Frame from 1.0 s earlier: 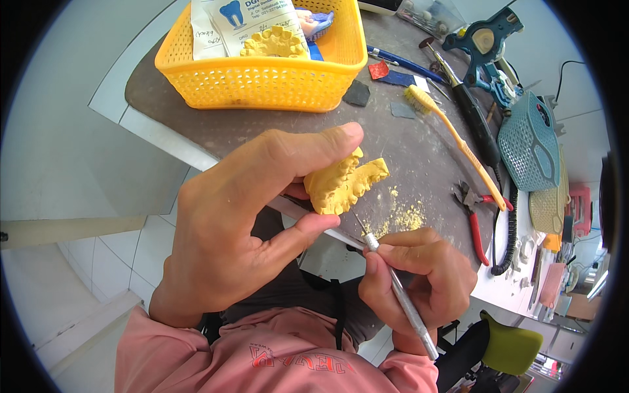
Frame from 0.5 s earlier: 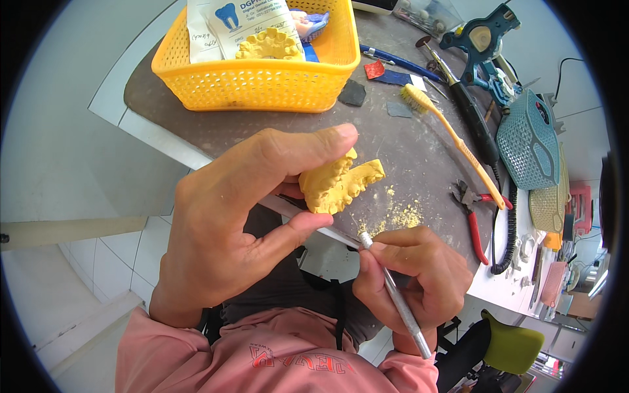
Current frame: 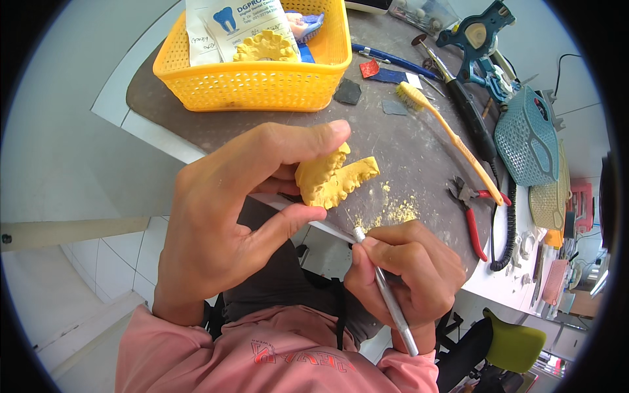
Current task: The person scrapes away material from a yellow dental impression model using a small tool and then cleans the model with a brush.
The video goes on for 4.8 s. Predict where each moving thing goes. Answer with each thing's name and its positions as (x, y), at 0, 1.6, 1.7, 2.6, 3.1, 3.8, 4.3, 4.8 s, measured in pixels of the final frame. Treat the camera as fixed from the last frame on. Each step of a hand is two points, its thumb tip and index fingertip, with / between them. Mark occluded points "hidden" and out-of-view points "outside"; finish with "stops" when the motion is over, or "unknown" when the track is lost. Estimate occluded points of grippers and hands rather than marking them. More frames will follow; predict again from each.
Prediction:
yellow horseshoe-shaped dental model: (331, 181) (329, 182) (330, 182) (317, 181) (318, 177) (314, 178) stops
silver craft knife: (384, 286) (398, 278) (399, 278) (361, 309) (378, 285) (375, 275) stops
left hand: (327, 221)/(330, 132) (325, 214)/(330, 131) (325, 214)/(330, 131) (303, 207)/(298, 119) (299, 192)/(267, 147) (296, 190)/(263, 150) stops
right hand: (354, 244)/(369, 250) (361, 244)/(377, 243) (361, 244)/(376, 243) (337, 273)/(347, 274) (338, 243)/(357, 246) (333, 238)/(352, 238) (335, 238)/(354, 240) (338, 247)/(355, 245)

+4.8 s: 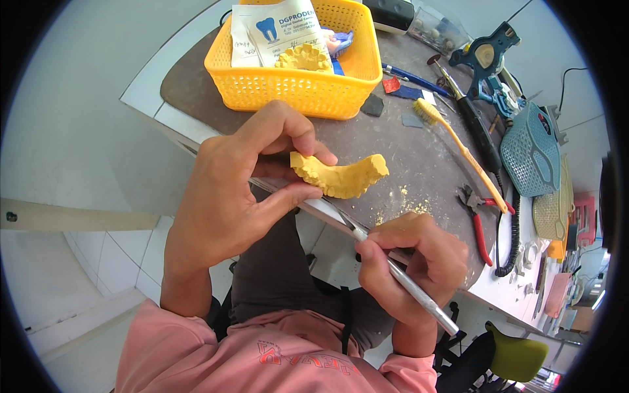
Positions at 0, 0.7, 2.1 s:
yellow horseshoe-shaped dental model: (339, 178) (346, 189) (328, 234)
silver craft knife: (396, 271) (369, 267) (392, 278)
left hand: (321, 190)/(300, 149) (334, 204)/(298, 131) (323, 175)/(374, 173)
right hand: (360, 244)/(377, 242) (348, 229)/(361, 233) (353, 251)/(374, 252)

